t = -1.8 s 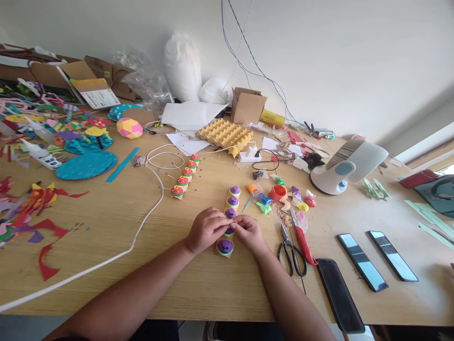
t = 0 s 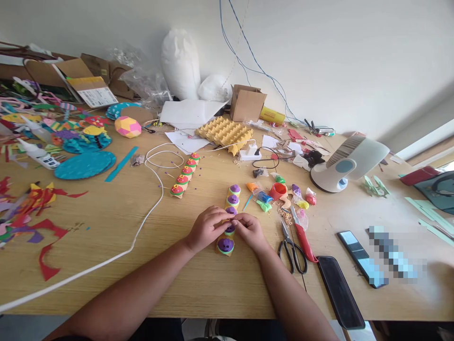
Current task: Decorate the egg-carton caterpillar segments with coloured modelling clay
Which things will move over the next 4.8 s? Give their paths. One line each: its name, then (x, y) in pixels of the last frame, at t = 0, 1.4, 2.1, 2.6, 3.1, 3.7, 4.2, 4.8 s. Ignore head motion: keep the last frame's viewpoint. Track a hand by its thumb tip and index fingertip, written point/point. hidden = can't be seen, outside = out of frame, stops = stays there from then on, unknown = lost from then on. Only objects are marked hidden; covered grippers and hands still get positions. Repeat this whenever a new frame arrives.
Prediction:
right hand: (232, 221)/(229, 223) (238, 215)/(239, 227) (242, 212)/(240, 219) (248, 211)/(244, 212) (230, 223)/(227, 224) (233, 220)/(232, 222) (232, 221)/(231, 222) (235, 217)/(234, 224)

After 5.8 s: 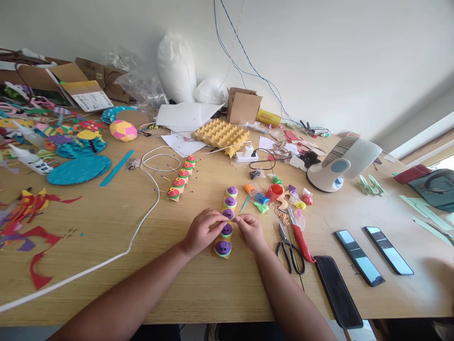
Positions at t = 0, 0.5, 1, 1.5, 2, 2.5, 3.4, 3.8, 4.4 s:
right hand: (234, 217)/(232, 221) (234, 216)/(232, 220) (232, 218)/(231, 221) (232, 218)/(231, 223) (231, 219)/(230, 226) (232, 217)/(230, 224) (234, 215)/(230, 225) (229, 221)/(227, 229) (228, 223)/(226, 223)

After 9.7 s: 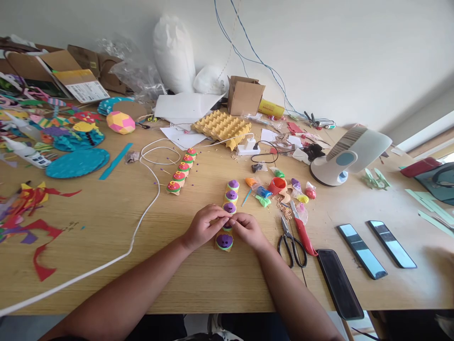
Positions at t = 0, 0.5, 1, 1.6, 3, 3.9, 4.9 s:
right hand: (229, 221)/(227, 228) (228, 221)/(227, 228) (228, 221)/(227, 229) (230, 219)/(228, 224) (233, 216)/(229, 212) (232, 217)/(231, 218) (231, 217)/(231, 219)

